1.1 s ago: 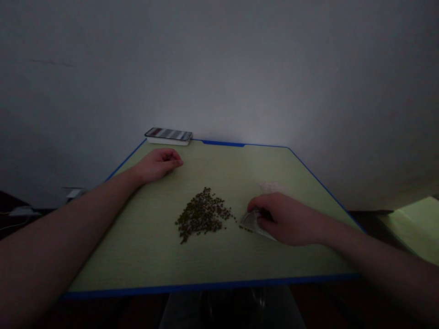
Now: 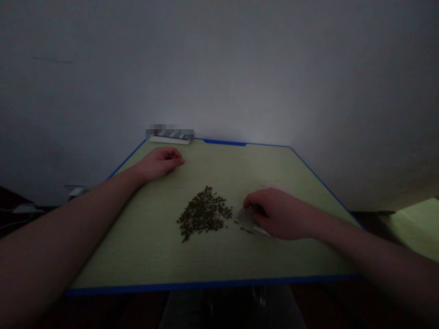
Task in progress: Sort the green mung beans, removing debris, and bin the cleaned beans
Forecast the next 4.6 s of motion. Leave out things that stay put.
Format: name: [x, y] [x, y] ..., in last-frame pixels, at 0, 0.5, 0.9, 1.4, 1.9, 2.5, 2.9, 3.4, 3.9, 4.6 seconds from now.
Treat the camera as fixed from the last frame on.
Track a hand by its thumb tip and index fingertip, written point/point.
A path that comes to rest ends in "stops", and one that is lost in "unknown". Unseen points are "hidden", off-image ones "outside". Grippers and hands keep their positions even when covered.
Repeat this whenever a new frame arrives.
clear plastic scraper: [248, 220] [245, 228] [248, 262] [242, 255] [257, 231] [241, 265] [249, 264] [257, 241] [246, 213] [247, 211]
small bunch of mung beans: [246, 230] [245, 239] hidden hidden hidden hidden hidden hidden hidden hidden
right hand: [257, 215]/[247, 215] [255, 225]/[242, 226] [264, 260]/[249, 264] [257, 255]/[237, 253] [267, 235]/[252, 226] [255, 262]/[231, 258] [262, 261]/[239, 255] [266, 243]/[250, 233] [254, 216]/[243, 204] [254, 215]/[242, 204]

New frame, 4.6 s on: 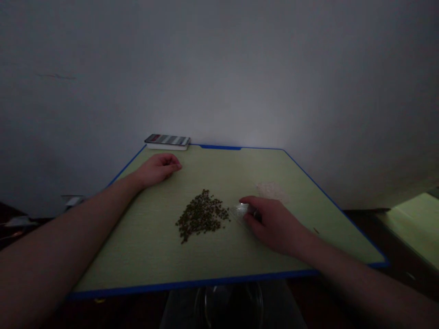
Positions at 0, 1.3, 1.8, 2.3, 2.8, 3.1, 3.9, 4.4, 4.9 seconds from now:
clear plastic scraper: [243, 212] [242, 201] [235, 201] [236, 195] [228, 192] [246, 186] [264, 186] [266, 195] [241, 201]
right hand: [250, 215]/[238, 205] [249, 203]/[238, 195] [240, 200]/[232, 191] [243, 196]/[234, 189] [234, 193]/[227, 185] [249, 187]/[243, 180] [265, 186]/[261, 181] [266, 197]/[259, 192] [247, 201]/[236, 198]

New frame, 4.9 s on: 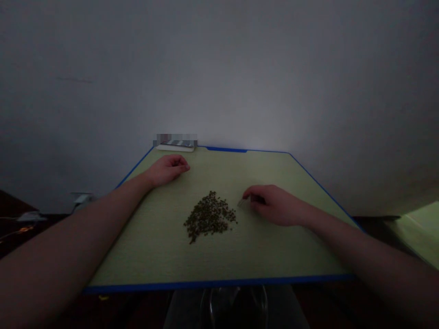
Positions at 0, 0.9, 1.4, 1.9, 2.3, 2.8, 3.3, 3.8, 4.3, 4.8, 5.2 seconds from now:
clear plastic scraper: [248, 203] [239, 210] [246, 208] [247, 209] [252, 203] [245, 217] [244, 220] [249, 220] [248, 227] [244, 220] [243, 221]
right hand: [254, 203]/[242, 200] [246, 211]/[235, 205] [259, 211]/[245, 208] [259, 213]/[246, 211] [262, 207]/[250, 205] [256, 217]/[243, 216] [258, 221]/[243, 221] [262, 220]/[248, 221] [263, 226]/[249, 227] [257, 221]/[245, 220] [256, 220]/[244, 219]

